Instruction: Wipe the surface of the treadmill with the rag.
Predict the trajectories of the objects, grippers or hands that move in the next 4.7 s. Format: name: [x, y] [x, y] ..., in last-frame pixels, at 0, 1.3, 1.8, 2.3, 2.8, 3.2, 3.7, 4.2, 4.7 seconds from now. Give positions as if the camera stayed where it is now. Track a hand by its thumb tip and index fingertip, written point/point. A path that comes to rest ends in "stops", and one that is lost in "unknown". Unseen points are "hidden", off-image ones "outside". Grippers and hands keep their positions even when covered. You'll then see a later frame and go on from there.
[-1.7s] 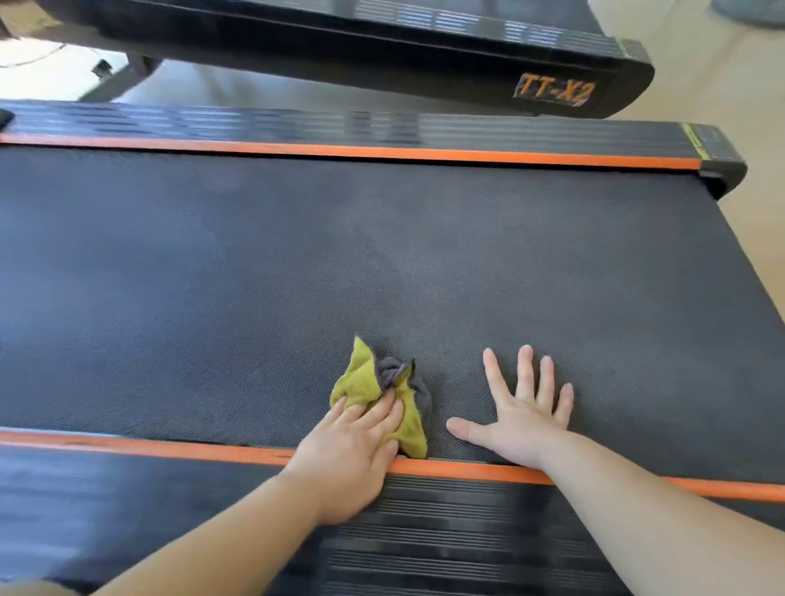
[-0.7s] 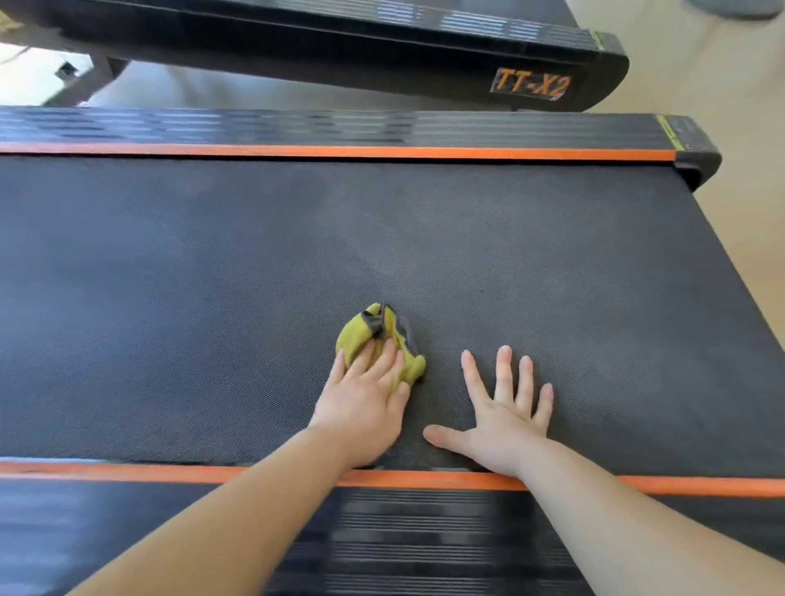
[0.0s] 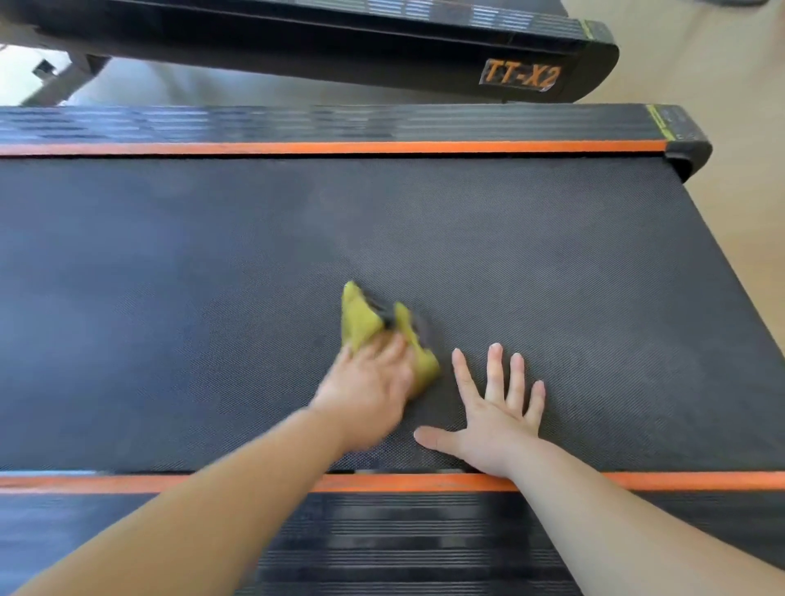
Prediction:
yellow-green and gray rag: [385, 339] [353, 367] [356, 312] [320, 221] [339, 222] [339, 210] [346, 200] [338, 169] [361, 165]
left hand: [405, 365]/[413, 342] [364, 404]/[376, 362] [360, 328]/[371, 298] [343, 239]/[340, 215] [353, 242]/[361, 222] [366, 227]/[362, 207] [352, 214]/[350, 190] [354, 183]/[346, 166] [370, 175]/[358, 160]
right hand: [412, 436]/[458, 353] [416, 433]/[458, 351] [426, 302]/[442, 276] [397, 261]/[412, 234] [396, 259]/[412, 233] [395, 256]/[412, 229] [395, 254]/[411, 227] [396, 263]/[412, 239] [398, 265]/[416, 241]

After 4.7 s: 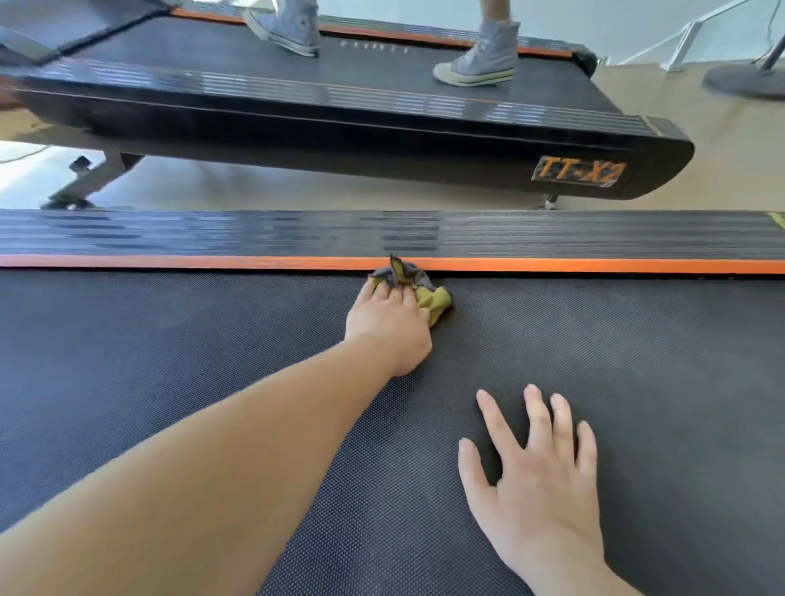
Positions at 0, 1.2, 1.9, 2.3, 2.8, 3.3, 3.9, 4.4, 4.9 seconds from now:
yellow-green and gray rag: [410, 290] [416, 403] [456, 463] [469, 489] [508, 553] outside outside outside [523, 595]
left hand: [422, 306]/[405, 282] [450, 461]/[453, 403] [451, 518]/[468, 460] [485, 551]/[485, 476] outside/[529, 553] outside outside outside outside/[541, 558]
right hand: [468, 447]/[488, 401] [504, 451]/[501, 400] [621, 514]/[628, 449] stops

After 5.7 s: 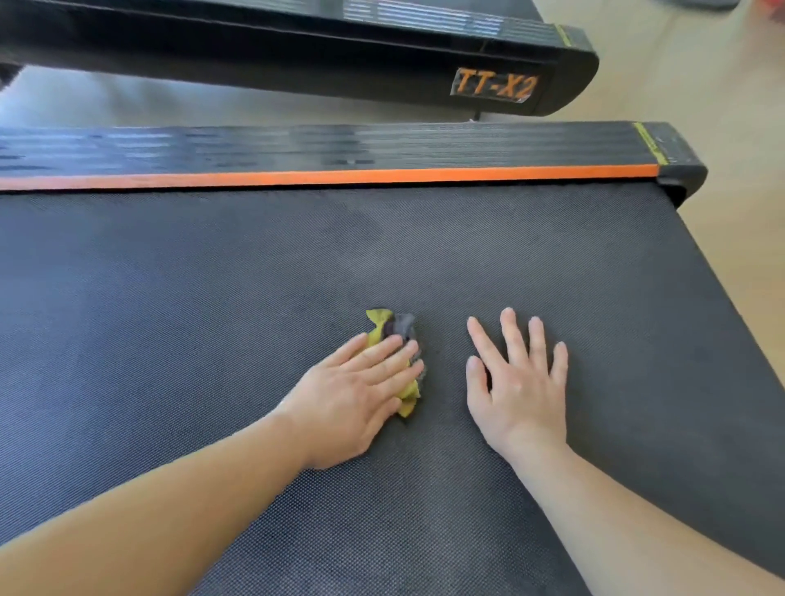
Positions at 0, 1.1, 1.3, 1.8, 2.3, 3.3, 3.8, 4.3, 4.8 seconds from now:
yellow-green and gray rag: [394, 360] [394, 340] [437, 376] [432, 404] [456, 510] [471, 347] [467, 340] [458, 237] [444, 214]
left hand: [397, 398]/[416, 361] [437, 369]/[427, 333] [446, 417]/[460, 376] [453, 469]/[470, 420] [446, 581]/[478, 542] [418, 361]/[415, 310] [375, 357]/[361, 312] [375, 352]/[361, 305] [374, 351]/[361, 301]
right hand: [478, 358]/[478, 321] [520, 388]/[526, 343] [515, 387]/[526, 345] [515, 386]/[527, 343] [515, 386]/[528, 345] [517, 388]/[527, 341] [458, 361]/[464, 316] [424, 238]/[432, 215] [417, 237]/[423, 214]

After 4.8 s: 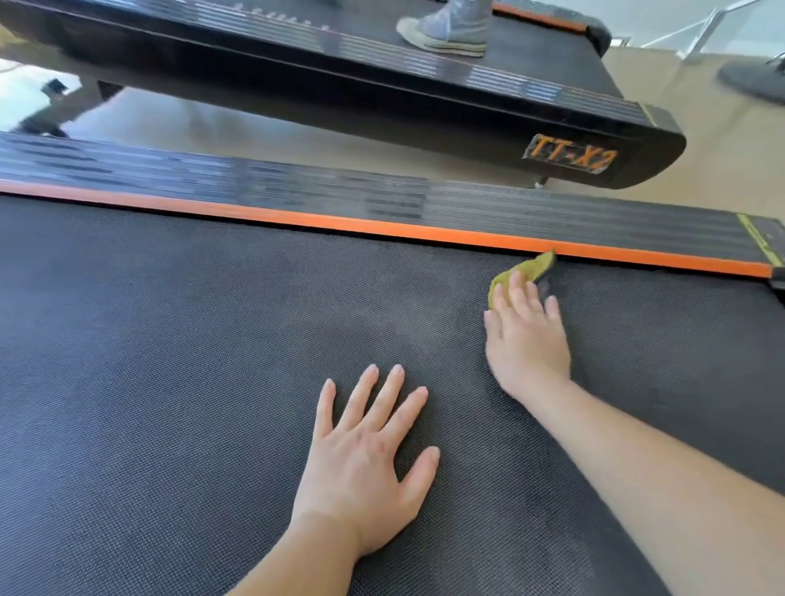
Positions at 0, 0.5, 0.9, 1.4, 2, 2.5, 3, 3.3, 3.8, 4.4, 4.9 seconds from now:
yellow-green and gray rag: [521, 288] [590, 288] [496, 276] [438, 263] [391, 285] [417, 271] [517, 303] [511, 363] [505, 361] [596, 345] [600, 384]
right hand: [492, 310]/[498, 284] [564, 312]/[573, 299] [513, 315]/[493, 284] [461, 295]/[438, 267] [392, 334]/[373, 297] [439, 297]/[422, 282] [549, 338]/[524, 308] [524, 413]/[496, 371] [544, 400]/[516, 368] [595, 384]/[568, 351] [603, 436]/[582, 405]

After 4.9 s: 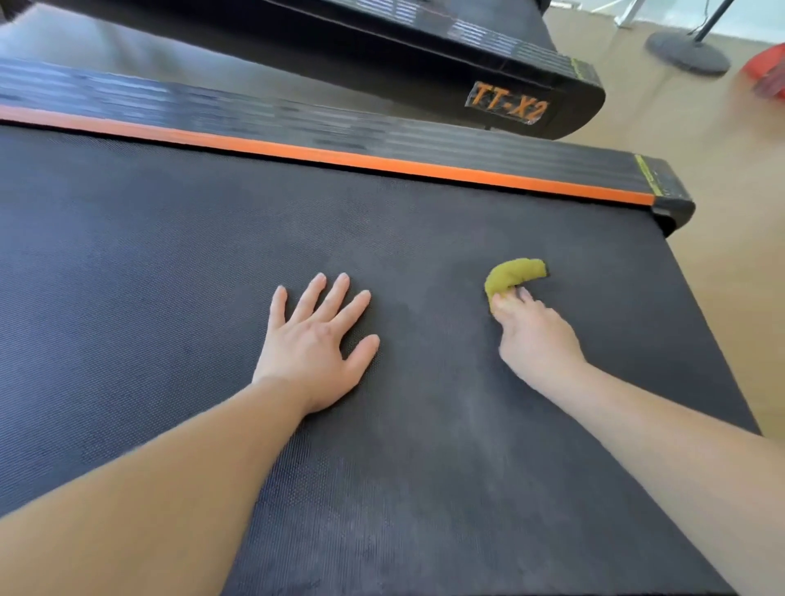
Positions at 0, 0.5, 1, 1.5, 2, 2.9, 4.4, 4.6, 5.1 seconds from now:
yellow-green and gray rag: [513, 285] [484, 409] [473, 446] [416, 456] [412, 539] [449, 565] [396, 473] [396, 462] [436, 474]
left hand: [375, 333]/[363, 288] [373, 538]/[374, 459] [341, 572]/[323, 485] [333, 566]/[326, 482] [346, 545]/[325, 489] [409, 517]/[397, 534] [420, 521]/[425, 482] [373, 512]/[379, 451] [445, 529]/[451, 461]
right hand: [513, 324]/[499, 304] [526, 475]/[497, 438] [508, 492]/[482, 454] [426, 530]/[403, 473] [462, 532]/[461, 463] [472, 490]/[481, 503] [515, 516]/[537, 453] stops

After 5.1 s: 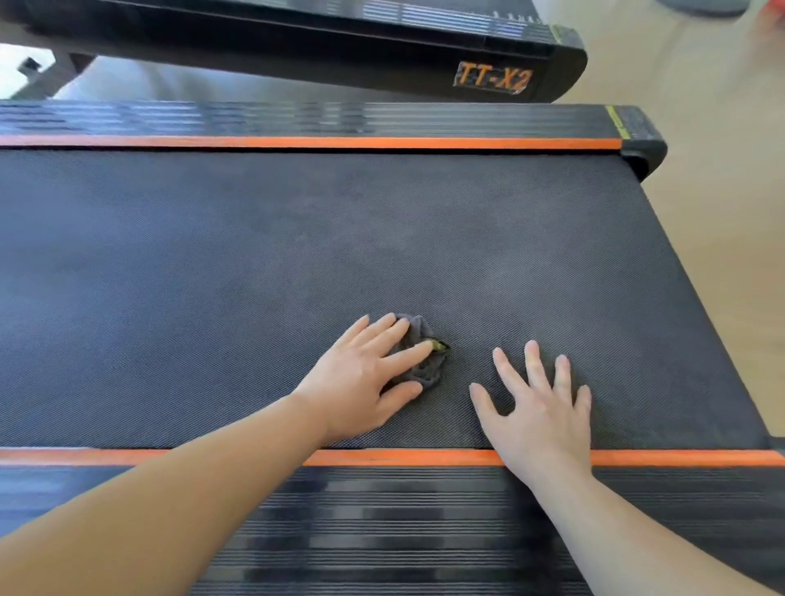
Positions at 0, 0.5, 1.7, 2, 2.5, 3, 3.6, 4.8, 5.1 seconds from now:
yellow-green and gray rag: [408, 353] [416, 370] [402, 342] [403, 356] [414, 349] [425, 368] [452, 413] [448, 308] [425, 299]
left hand: [415, 387]/[423, 349] [422, 396]/[435, 370] [401, 343]/[396, 321] [389, 364]/[394, 350] [399, 360]/[396, 354] [411, 387]/[415, 384] [427, 414]/[435, 412] [444, 325]/[446, 314] [422, 315]/[422, 307]

